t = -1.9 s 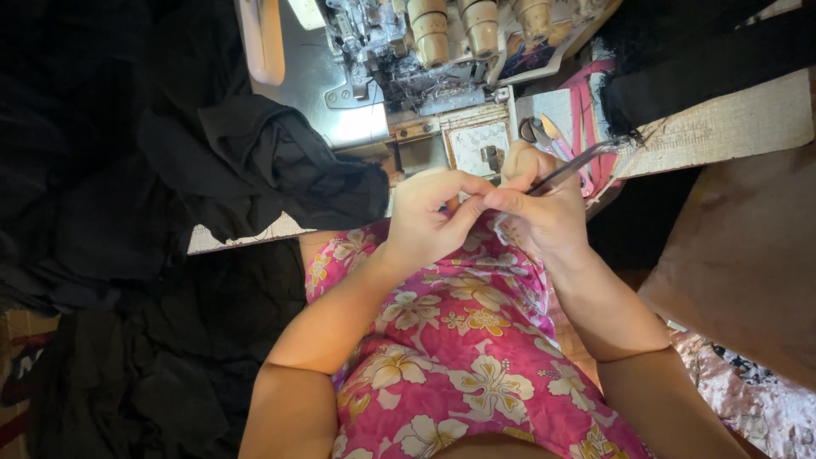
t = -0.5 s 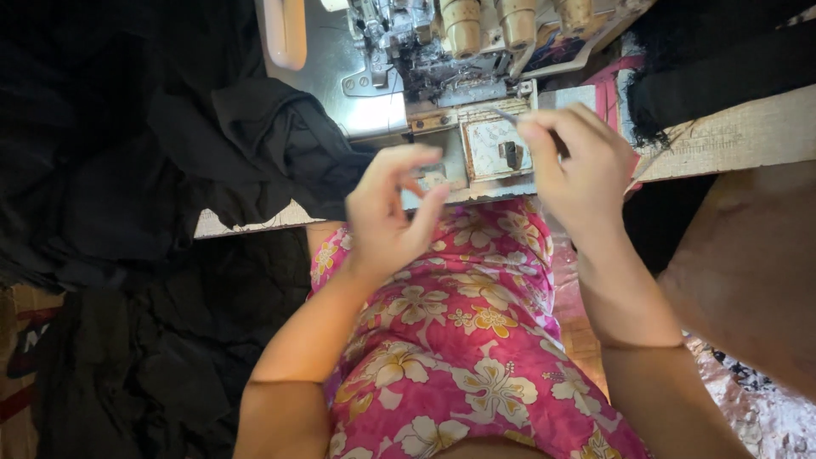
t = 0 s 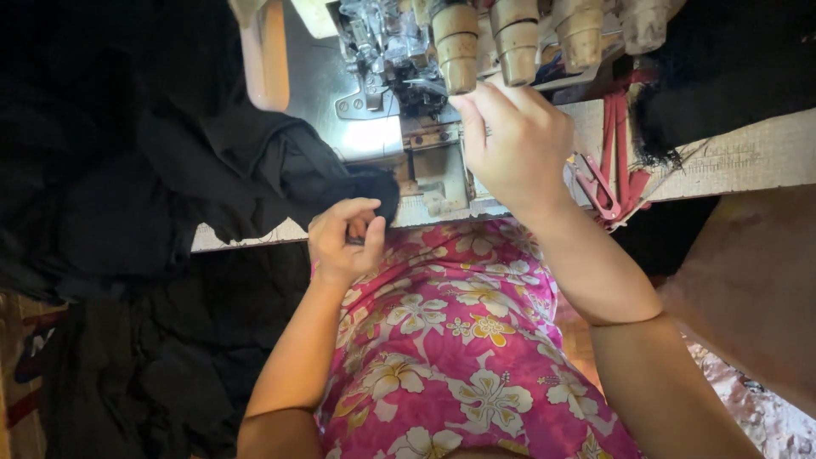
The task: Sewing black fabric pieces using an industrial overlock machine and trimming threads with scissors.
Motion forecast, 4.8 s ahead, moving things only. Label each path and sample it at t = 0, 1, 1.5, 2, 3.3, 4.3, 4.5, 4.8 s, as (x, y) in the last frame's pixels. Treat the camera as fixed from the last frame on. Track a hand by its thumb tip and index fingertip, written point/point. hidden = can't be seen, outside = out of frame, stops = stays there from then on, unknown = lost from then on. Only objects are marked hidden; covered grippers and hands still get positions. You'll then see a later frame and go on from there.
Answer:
left hand: (378, 217)/(376, 204) (382, 211)/(382, 202) (382, 209)/(382, 202) (385, 207)/(386, 200) (388, 207)/(392, 198) (302, 167)/(318, 169) (300, 34)/(303, 30) (346, 29)/(344, 35)
right hand: (463, 93)/(472, 111) (465, 99)/(463, 100) (469, 92)/(463, 92) (470, 92)/(463, 94) (464, 94)/(474, 96) (443, 79)/(444, 81) (424, 76)/(419, 65) (406, 75)/(407, 66)

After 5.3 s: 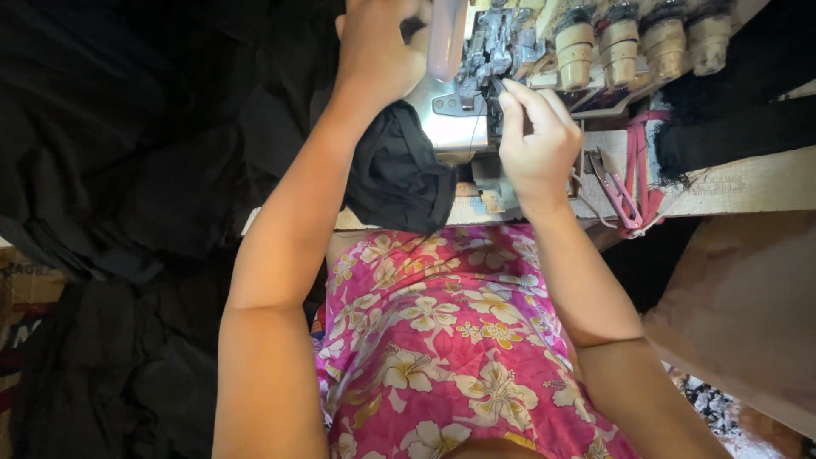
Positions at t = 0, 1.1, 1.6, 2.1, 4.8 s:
left hand: (417, 36)/(417, 42) outside outside outside (412, 51)/(419, 44)
right hand: (510, 93)/(506, 80) (721, 20)/(716, 29) (719, 18)/(702, 16) outside (766, 175)/(755, 146)

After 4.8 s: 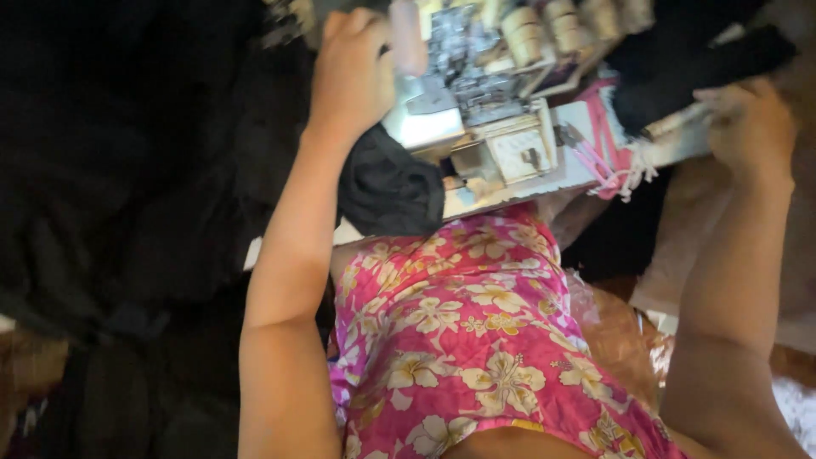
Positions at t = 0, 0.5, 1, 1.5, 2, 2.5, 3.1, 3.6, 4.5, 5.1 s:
metal tweezers on a white string: hidden hidden (624, 209) (473, 146) (469, 133) (470, 124) (467, 138) (467, 139) (474, 133) (588, 162)
left hand: (384, 55)/(389, 48) (395, 45)/(390, 59) (393, 45)/(385, 57) (402, 48)/(394, 58) (405, 49)/(391, 56) (407, 51)/(397, 52) (411, 64)/(391, 63) (411, 68)/(385, 67) (419, 72)/(394, 80) (399, 68)/(387, 72)

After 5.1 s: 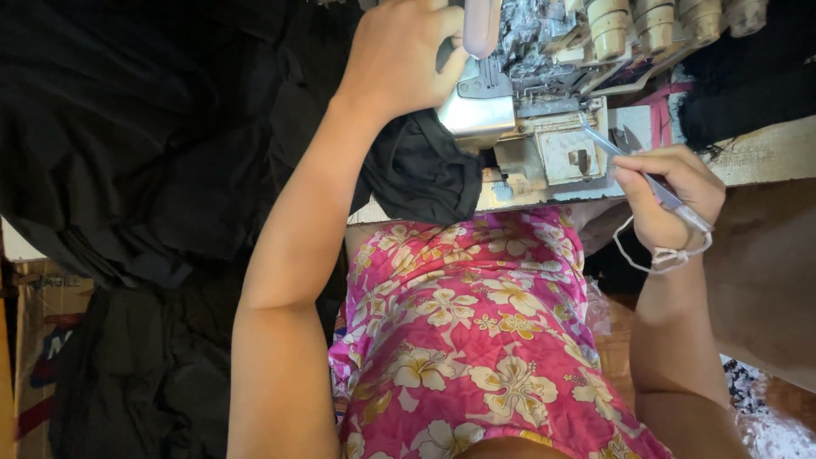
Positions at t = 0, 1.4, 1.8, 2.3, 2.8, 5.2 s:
metal tweezers on a white string: (644, 176) (690, 187) (689, 187) (726, 183) (800, 198) hidden
left hand: (455, 47)/(441, 50) (377, 22)/(389, 25) (319, 18)/(336, 18) (282, 74)/(341, 7) (343, 53)/(372, 12) (446, 34)/(454, 32)
right hand: (617, 165)/(621, 159) (661, 166)/(663, 160) (660, 167)/(664, 162) (701, 164)/(707, 157) (785, 88)/(795, 77) unknown

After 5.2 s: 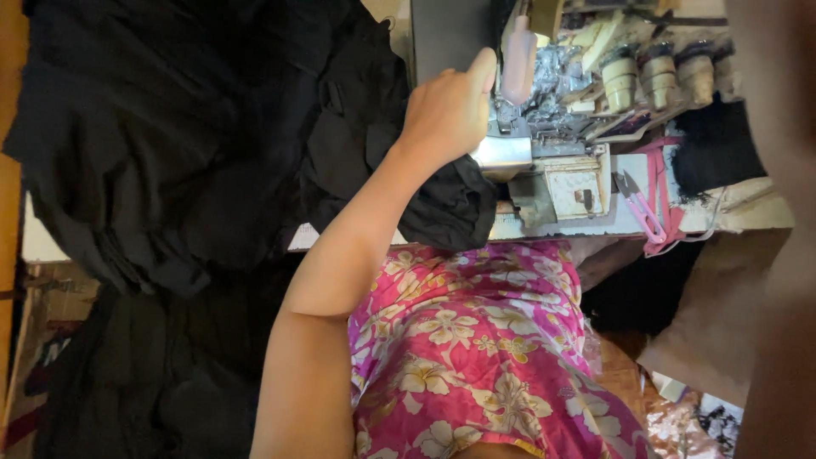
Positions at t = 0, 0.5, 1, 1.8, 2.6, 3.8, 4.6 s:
black fabric garment: (440, 204) (440, 204) (440, 204) (440, 204) (437, 203) (467, 184) (459, 150)
white hinged overlock machine cover: (575, 191) (575, 191) (575, 191) (583, 135) (591, 131) stops

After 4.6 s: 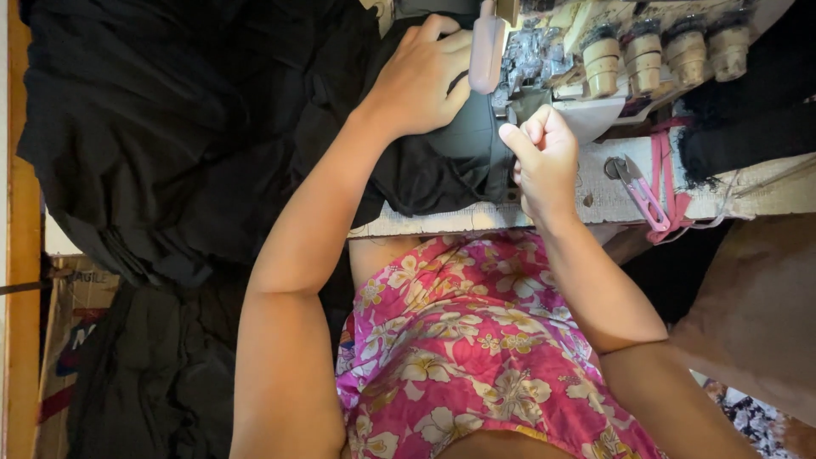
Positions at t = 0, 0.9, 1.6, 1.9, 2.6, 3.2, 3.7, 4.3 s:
black fabric garment: (440, 147) (431, 114) (429, 128) (430, 131) (417, 111) (431, 124) (436, 118) (432, 94)
left hand: (467, 71)/(475, 74) (470, 221)/(503, 171) (432, 182)/(502, 150) (432, 182)/(505, 148) (435, 147)/(434, 122) (476, 233)/(476, 215) (424, 176)/(441, 160) (449, 167)/(431, 141)
right hand: (505, 127)/(539, 143) (499, 199)/(496, 199) (504, 208)/(497, 209) (502, 203)/(497, 206) (502, 143)/(502, 141) (500, 215)/(496, 210) (493, 209)/(500, 207) (503, 146)/(511, 148)

